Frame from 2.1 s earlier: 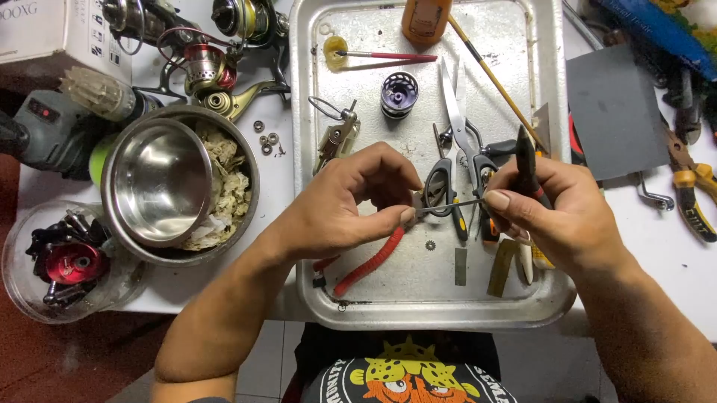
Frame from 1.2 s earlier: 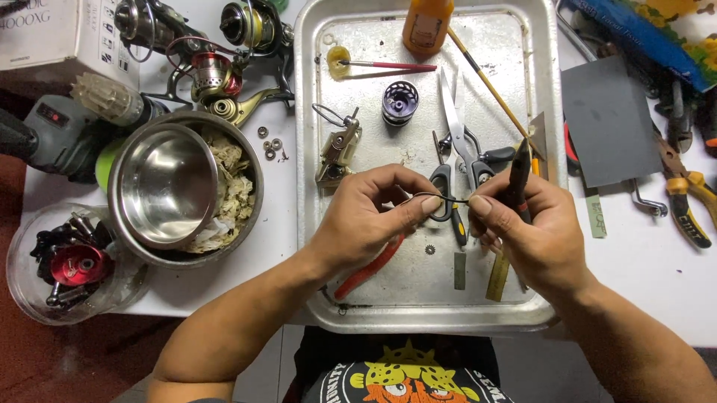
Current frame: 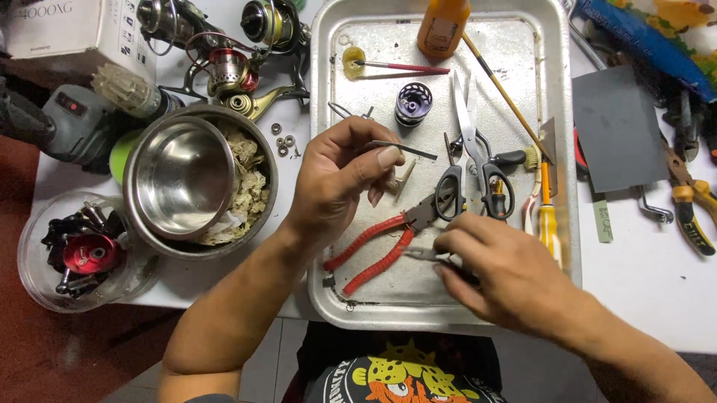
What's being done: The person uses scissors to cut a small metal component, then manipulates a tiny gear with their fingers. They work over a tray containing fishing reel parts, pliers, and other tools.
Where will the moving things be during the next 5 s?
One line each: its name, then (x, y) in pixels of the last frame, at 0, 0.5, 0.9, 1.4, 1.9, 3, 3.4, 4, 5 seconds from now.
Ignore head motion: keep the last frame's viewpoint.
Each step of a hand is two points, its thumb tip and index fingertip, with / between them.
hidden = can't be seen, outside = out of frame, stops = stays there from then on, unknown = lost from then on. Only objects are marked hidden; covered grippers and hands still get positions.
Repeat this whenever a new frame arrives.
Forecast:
large scissors with gray-black handles: (472, 149) (472, 149) (470, 146) (507, 165) (499, 184) (483, 204) (475, 197) (448, 195) (444, 198)
small black-handled needle-nose pliers: (446, 261) (429, 277) stops
thin narrow metal strip: (406, 148) (416, 156) (419, 162) (414, 163) (419, 177) (422, 171) (419, 159) (400, 151) (398, 152)
left hand: (393, 155)/(390, 148) (407, 164)/(403, 157) (410, 172)/(406, 166) (404, 172)/(400, 166) (406, 184)/(405, 174) (409, 177)/(407, 172) (413, 177)/(412, 164) (406, 172)/(403, 163) (400, 169)/(396, 160)
right hand: (440, 271)/(440, 249) (438, 239)/(462, 206) (446, 195)/(491, 157) (513, 231)/(544, 160) (532, 264)/(489, 204) (514, 273)/(471, 215) (502, 261)/(475, 202) (460, 259)/(447, 197) (459, 260)/(438, 209)

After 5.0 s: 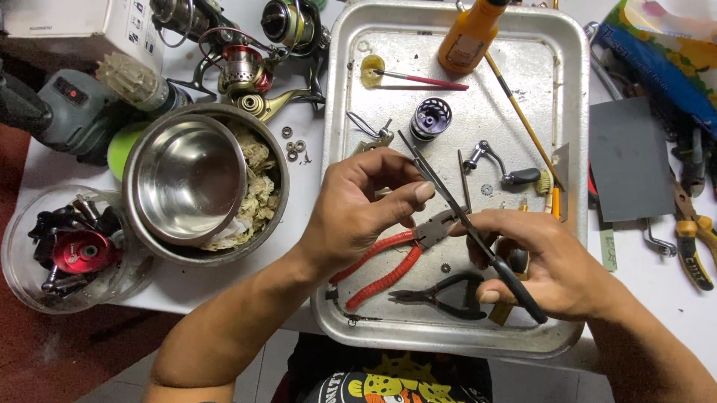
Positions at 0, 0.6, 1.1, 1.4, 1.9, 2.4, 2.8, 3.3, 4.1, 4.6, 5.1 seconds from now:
large scissors with gray-black handles: (467, 225) (466, 221) (463, 220) (463, 221) (468, 238) (469, 258) (468, 259) (467, 263) stops
thin narrow metal strip: (426, 176) (430, 172) (425, 171) (425, 170) (427, 194) (426, 217) (422, 218) (412, 224) (403, 228) (411, 227) (406, 230)
left hand: (427, 194)/(422, 182) (434, 206)/(430, 190) (436, 210)/(436, 195) (436, 210)/(436, 195) (439, 225)/(450, 190) (438, 243)/(452, 228) (437, 245)/(450, 228) (435, 247)/(449, 236) (434, 244)/(446, 232) (431, 245)/(446, 234) (426, 243)/(439, 231)
right hand: (478, 289)/(455, 232) (469, 289)/(461, 224) (465, 288)/(458, 224) (468, 290)/(459, 225) (488, 309)/(450, 250) (506, 330)/(461, 270) (503, 334)/(460, 268) (505, 338)/(454, 264) (497, 339)/(454, 265) stops

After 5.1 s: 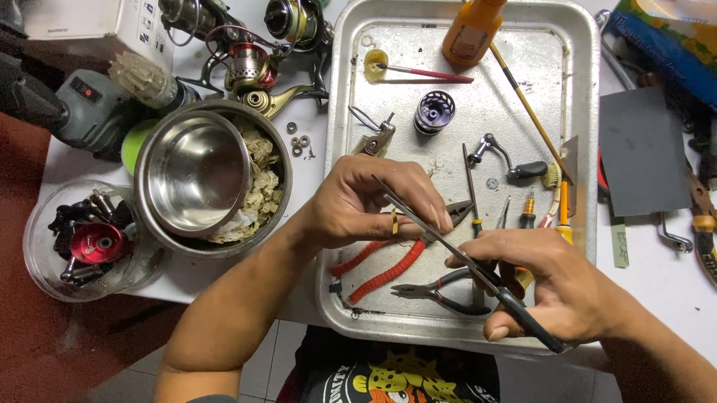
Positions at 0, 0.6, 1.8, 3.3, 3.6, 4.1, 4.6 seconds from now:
thin narrow metal strip: (400, 219) (405, 226) (396, 226) (413, 229) (405, 226) (402, 223) (396, 222)
left hand: (420, 233)/(432, 221) (408, 233)/(420, 218) (396, 227)/(418, 219) (406, 234)/(416, 215) (401, 225)/(413, 213) (399, 225)/(414, 213) (394, 225)/(412, 217)
right hand: (491, 333)/(458, 261) (493, 336)/(456, 267) (492, 339)/(457, 269) (499, 337)/(449, 279) stops

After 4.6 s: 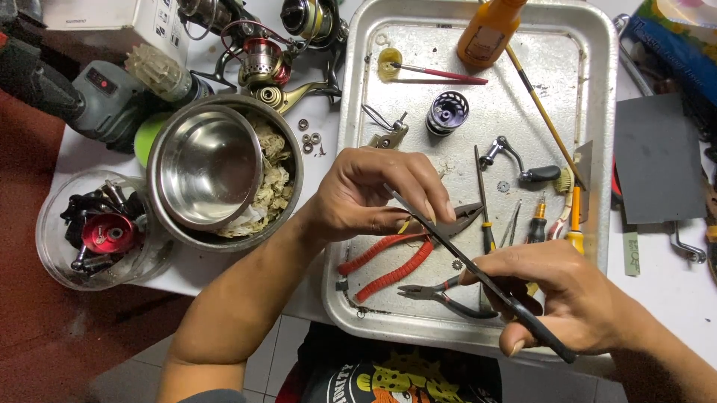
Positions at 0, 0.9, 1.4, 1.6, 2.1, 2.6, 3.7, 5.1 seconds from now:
thin narrow metal strip: (411, 222) (422, 224) (431, 235) (431, 238) (434, 239) (434, 239) (438, 243) (428, 218)
left hand: (410, 224)/(428, 216) (411, 217)/(420, 208) (416, 233)/(426, 218) (422, 238)/(429, 222) (418, 234)/(431, 222) (417, 234)/(429, 222) (423, 234)/(430, 222) (414, 206)/(423, 197)

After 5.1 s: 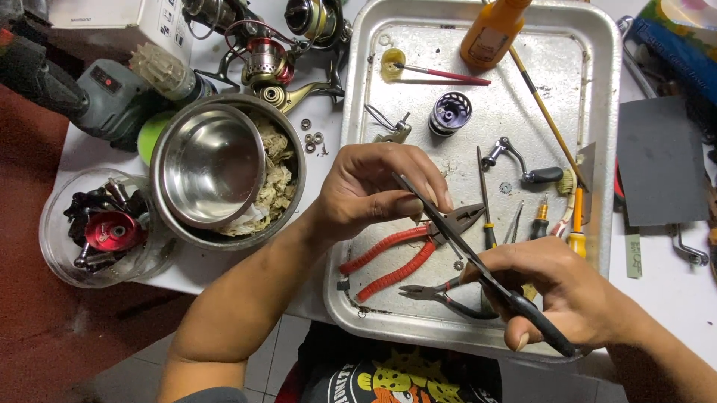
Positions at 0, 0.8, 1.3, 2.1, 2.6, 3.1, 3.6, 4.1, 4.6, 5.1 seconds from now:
large scissors with gray-black handles: (477, 263) (476, 262) (473, 257) (515, 196) (505, 198) (507, 188) stops
thin narrow metal strip: (431, 218) (433, 221) (427, 203) (434, 159) (455, 191) (456, 189) (471, 199) (473, 198) (478, 194) (475, 182)
left hand: (418, 206)/(427, 197) (426, 221)/(433, 205) (426, 213)/(430, 196) (407, 145)/(406, 149) (442, 185)/(433, 196) (442, 185)/(438, 195) (446, 195)/(450, 197) (444, 195)/(451, 206) (442, 185)/(452, 191) (457, 194)/(457, 182)
right hand: (510, 336)/(464, 281) (497, 335)/(463, 280) (492, 336)/(464, 271) (554, 243)/(542, 193) (535, 245)/(566, 237) (480, 215)/(474, 218) (515, 206)/(498, 221) (528, 199)/(517, 227) (528, 204)/(518, 227) (509, 199)/(501, 217)

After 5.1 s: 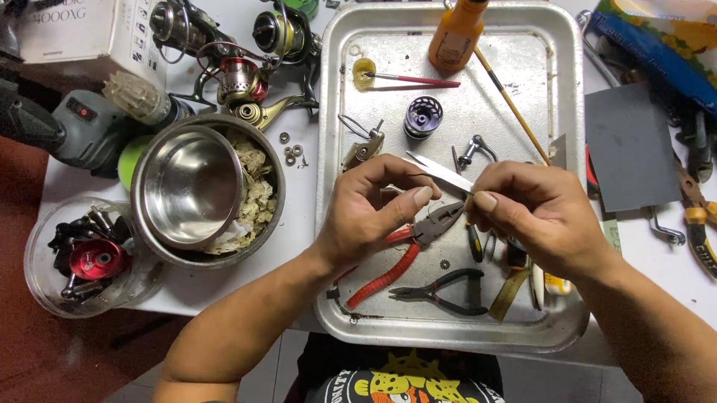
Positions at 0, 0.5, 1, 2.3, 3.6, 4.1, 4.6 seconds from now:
thin narrow metal strip: (445, 182) (443, 186) (442, 184) (436, 198) (486, 201) (463, 201) (437, 185)
tiny dark metal gear: (445, 264) (445, 264) (445, 264) (445, 264) hidden (448, 200) (434, 194)
left hand: (428, 196)/(427, 184) (420, 187)/(419, 176) (416, 186)/(418, 175) (426, 195)/(429, 194) (458, 256)/(445, 251) (444, 207)/(443, 193) (433, 202)/(428, 175)
right hand: (478, 196)/(473, 215) (469, 200)/(469, 218) (462, 200)/(463, 217) (453, 226)/(456, 192) (497, 204)/(491, 190) (473, 207)/(470, 201) (449, 199)/(447, 196)

